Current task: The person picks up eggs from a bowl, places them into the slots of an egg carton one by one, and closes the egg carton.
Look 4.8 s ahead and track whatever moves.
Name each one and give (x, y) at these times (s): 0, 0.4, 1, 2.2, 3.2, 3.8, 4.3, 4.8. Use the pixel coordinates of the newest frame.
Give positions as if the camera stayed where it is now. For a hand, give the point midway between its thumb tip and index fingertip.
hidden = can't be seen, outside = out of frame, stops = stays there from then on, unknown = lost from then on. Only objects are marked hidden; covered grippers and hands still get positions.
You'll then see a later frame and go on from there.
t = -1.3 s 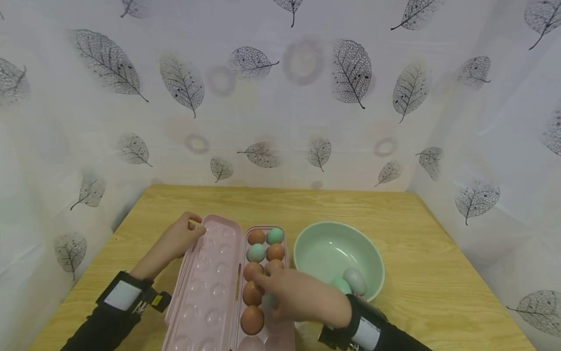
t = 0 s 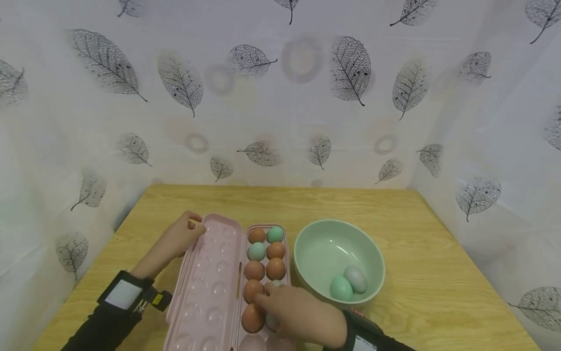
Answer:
right hand: (266, 322) (268, 323) (268, 322) (268, 310) (282, 293) (296, 286) (310, 281) (325, 278)

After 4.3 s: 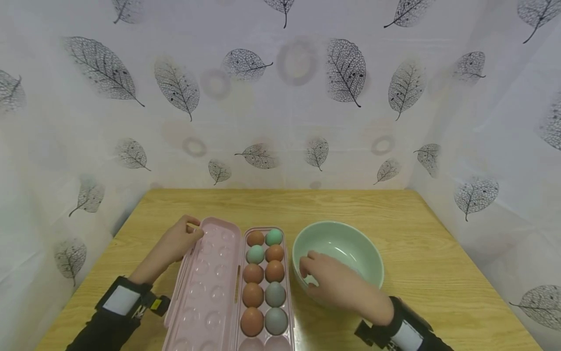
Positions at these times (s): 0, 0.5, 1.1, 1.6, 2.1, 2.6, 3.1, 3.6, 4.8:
mint green egg: (339, 288) (339, 288) (339, 288) (339, 288) (331, 288) (331, 287) (334, 286) (335, 284) (332, 271)
right hand: (308, 283) (323, 279) (337, 278) (335, 286) (330, 292) (329, 291) (331, 288) (331, 291) (328, 274)

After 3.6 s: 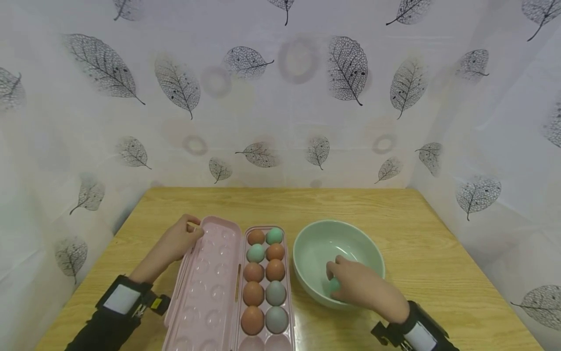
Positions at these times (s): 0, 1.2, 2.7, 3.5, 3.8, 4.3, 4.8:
mint green egg: (336, 284) (333, 271) (325, 277) (316, 278) (313, 279) (303, 284) (289, 291)
right hand: (331, 290) (329, 273) (320, 280) (312, 280) (307, 282) (298, 288) (283, 292)

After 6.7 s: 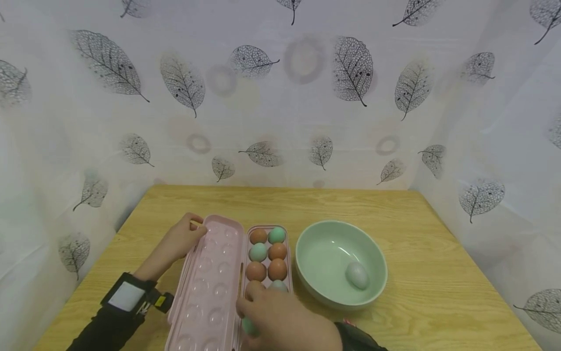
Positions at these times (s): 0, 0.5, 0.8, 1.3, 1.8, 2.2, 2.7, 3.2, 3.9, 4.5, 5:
mint green egg: (251, 327) (250, 337) (250, 344) hidden hidden hidden hidden (253, 344) stops
right hand: (243, 331) (244, 350) (246, 350) outside outside outside outside (243, 329) (256, 322) (269, 306) (279, 293)

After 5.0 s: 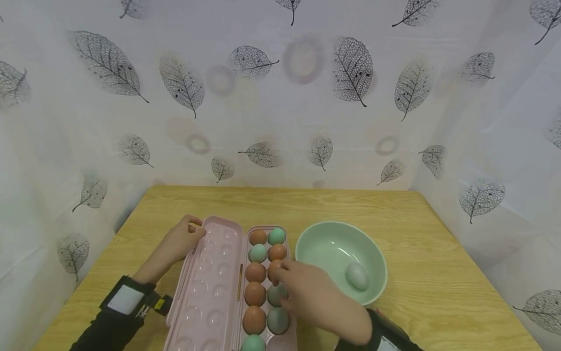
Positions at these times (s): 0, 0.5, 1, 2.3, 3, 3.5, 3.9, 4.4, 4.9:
pale gray egg: (357, 276) (357, 276) (357, 276) (357, 276) (348, 276) (348, 274) (348, 272) (347, 267) (346, 264)
right hand: (279, 294) (296, 280) (319, 268) (343, 266) (344, 280) (342, 274) (341, 274) (339, 269) (338, 267)

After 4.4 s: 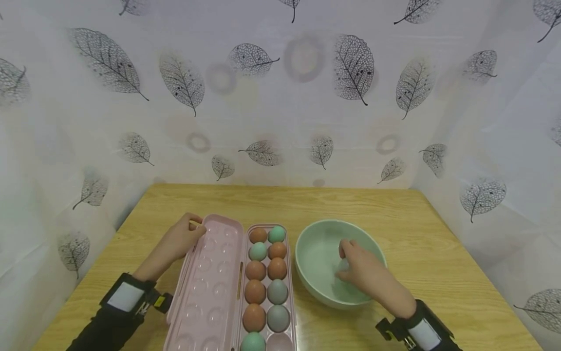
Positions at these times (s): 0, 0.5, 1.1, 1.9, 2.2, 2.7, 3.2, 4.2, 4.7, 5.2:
pale gray egg: (347, 266) (346, 263) (347, 261) (346, 263) (342, 265) (334, 271) (320, 277) (281, 302) (279, 307) (275, 324)
right hand: (339, 268) (338, 266) (338, 263) (338, 265) (335, 267) (325, 274) (313, 282) (273, 304) (273, 311) (265, 329)

